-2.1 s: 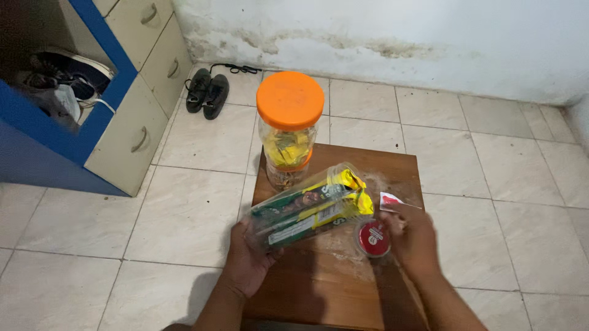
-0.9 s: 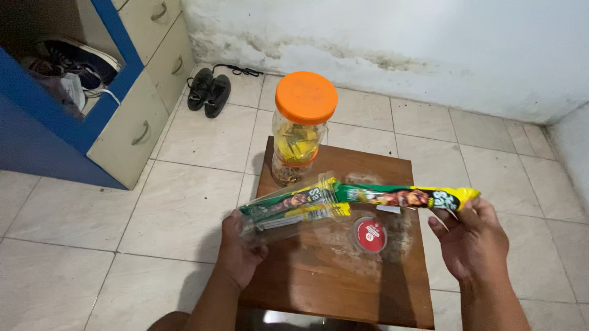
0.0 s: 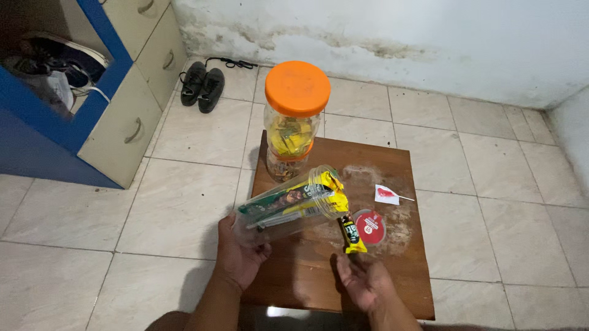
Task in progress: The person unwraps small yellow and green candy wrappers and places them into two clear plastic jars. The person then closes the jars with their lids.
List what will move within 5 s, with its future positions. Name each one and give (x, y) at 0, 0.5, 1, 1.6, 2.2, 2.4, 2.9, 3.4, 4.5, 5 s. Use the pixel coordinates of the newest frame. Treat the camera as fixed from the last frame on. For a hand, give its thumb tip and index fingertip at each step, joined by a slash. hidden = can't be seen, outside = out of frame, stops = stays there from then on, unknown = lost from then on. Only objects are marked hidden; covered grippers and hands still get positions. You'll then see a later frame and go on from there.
clear plastic jar without lid: (287, 208) (289, 215) (281, 214) (278, 212) (281, 215) (283, 219) (286, 218) (276, 210) (305, 195) (372, 190)
green and yellow snack packet: (293, 195) (291, 207) (350, 199) (368, 216) (356, 214) stops
green and yellow snack packet: (294, 214) (296, 224) (288, 223) (289, 216) (291, 221) (295, 225) (285, 231) (388, 208) (403, 226) (403, 226)
left hand: (229, 212)/(256, 212) (233, 217)/(258, 218) (223, 213)/(249, 212) (220, 219)/(246, 213) (224, 221)/(247, 217) (225, 219)/(250, 213) (225, 220)/(250, 208) (216, 220)/(238, 205) (331, 218)/(289, 156) (356, 213)/(289, 124)
right hand: (360, 261)/(350, 255) (339, 202)/(348, 187) (416, 186)/(417, 191) (395, 251)/(389, 248) (385, 225)/(389, 221) (350, 220)/(359, 208) (344, 212)/(349, 205) (443, 231)/(447, 230) (337, 234)/(375, 192) (340, 203)/(394, 184)

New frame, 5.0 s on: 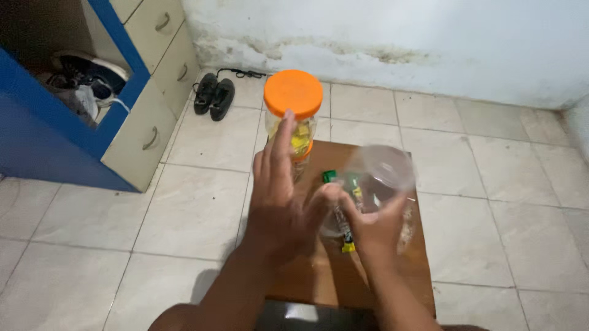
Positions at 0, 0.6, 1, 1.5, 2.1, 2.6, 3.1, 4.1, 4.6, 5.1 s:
clear plastic jar without lid: (370, 187) (324, 190) (316, 202) (313, 199) (300, 196) (316, 198) stops
green and yellow snack packet: (378, 201) (378, 201) (378, 201) (378, 201) (378, 201) (378, 201) (393, 202) hidden hidden hidden
left hand: (339, 191)/(283, 119) (335, 212)/(288, 146) (273, 200)/(257, 189) (260, 209)/(270, 208) (270, 220)/(269, 212) (282, 259)/(269, 237) (330, 294)/(326, 273) (341, 190)/(324, 165) (325, 199)/(306, 173) (348, 212)/(313, 169)
right hand: (336, 195)/(388, 178) (315, 216)/(354, 176) (339, 214)/(403, 174) (321, 210)/(362, 155) (296, 215)/(321, 160) (364, 224)/(389, 218) (377, 227)/(384, 224) (497, 197)/(466, 183) (468, 212)/(455, 197) (479, 212)/(463, 199)

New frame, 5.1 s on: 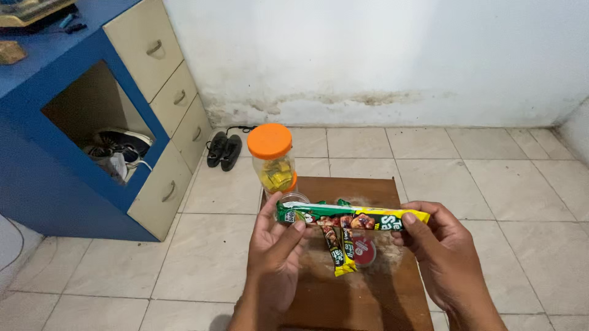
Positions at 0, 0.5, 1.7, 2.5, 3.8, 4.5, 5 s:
green and yellow snack packet: (352, 218) (335, 214) (323, 221) (346, 226) (368, 205) (340, 213) (351, 228)
left hand: (301, 223)/(282, 197) (306, 218)/(301, 211) (342, 231)/(334, 209) (357, 235)/(355, 210) (339, 244)/(339, 245) (360, 227)/(352, 196) (349, 202)/(354, 207)
right hand: (408, 216)/(401, 209) (389, 232)/(389, 214) (367, 243)/(373, 210) (372, 220)/(368, 219) (358, 220)/(356, 209) (376, 224)/(370, 200) (373, 210)/(367, 212)

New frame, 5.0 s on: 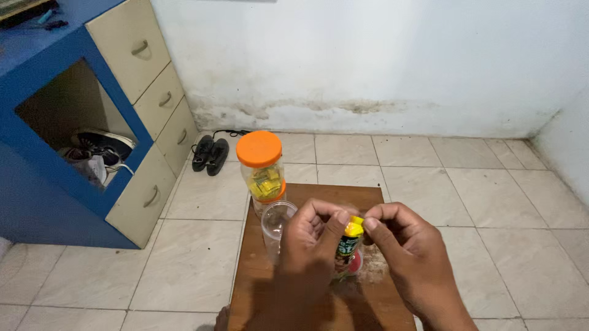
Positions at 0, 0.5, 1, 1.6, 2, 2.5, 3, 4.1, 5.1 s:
green and yellow snack packet: (348, 242) (339, 240) (347, 243) (356, 239) (357, 226) (315, 203) (314, 201) (316, 209) (318, 181)
left hand: (345, 213)/(349, 217) (335, 212)/(338, 217) (355, 238)/(344, 212) (351, 266)/(353, 231) (318, 244)/(311, 227) (317, 210)/(313, 203) (318, 211)/(318, 202) (324, 221)/(319, 206) (269, 243)/(272, 220)
right hand: (368, 220)/(361, 222) (355, 224)/(354, 222) (382, 206)/(381, 204) (395, 210)/(389, 211) (430, 204)/(420, 207) (369, 244)/(368, 238) (364, 251)/(344, 231) (333, 254)/(350, 234) (336, 175)/(349, 161)

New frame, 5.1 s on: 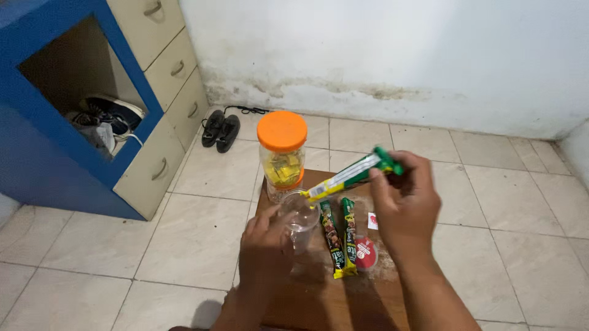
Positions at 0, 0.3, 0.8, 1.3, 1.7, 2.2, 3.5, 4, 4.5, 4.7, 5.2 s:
green and yellow snack packet: (350, 235) (350, 235) (350, 235) (350, 235) (342, 233) (343, 230) (396, 255) (406, 225) (381, 225) (375, 224) (380, 222)
green and yellow snack packet: (351, 176) (308, 206) (299, 211) (289, 220) stops
left hand: (287, 236)/(292, 212) (287, 246)/(289, 222) (283, 250)/(289, 219) (273, 253)/(273, 221) (280, 279)/(277, 260) (326, 270)/(327, 252) (377, 267)/(369, 233) (328, 246)/(328, 234) (292, 219)/(299, 222) (289, 212)/(298, 217) (282, 212)/(296, 217)
right hand: (372, 171)/(389, 156) (315, 202)/(322, 188) (306, 208)/(309, 199) (343, 248)/(360, 243) (342, 266)/(363, 251) (362, 270)/(356, 256) (430, 210)/(425, 209) (481, 199)/(465, 204) (450, 212)/(438, 215) (447, 213)/(434, 217) (460, 214)/(448, 216)

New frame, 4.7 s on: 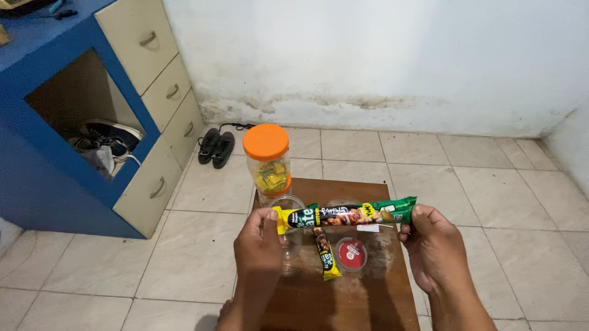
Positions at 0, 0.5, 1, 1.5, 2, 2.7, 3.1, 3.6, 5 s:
clear plastic jar without lid: (288, 232) (288, 232) (288, 232) (288, 232) (288, 232) (288, 232) (288, 232) (288, 232) (281, 221)
green and yellow snack packet: (345, 215) (324, 208) (327, 207) (323, 209) (305, 212) (274, 186) (297, 200) (252, 215) (233, 182)
left hand: (275, 213)/(284, 217) (267, 212)/(281, 217) (282, 222)/(272, 196) (280, 231)/(279, 206) (278, 216)/(266, 196) (321, 217)/(313, 207) (334, 237)/(331, 222) (316, 235)/(320, 238) (290, 227)/(274, 217)
right hand: (417, 205)/(407, 210) (426, 205)/(417, 208) (410, 213)/(411, 191) (402, 222)/(407, 209) (390, 227)/(394, 223) (341, 249)/(350, 238) (341, 220)/(338, 212) (338, 227)/(345, 217) (295, 208)/(294, 201)

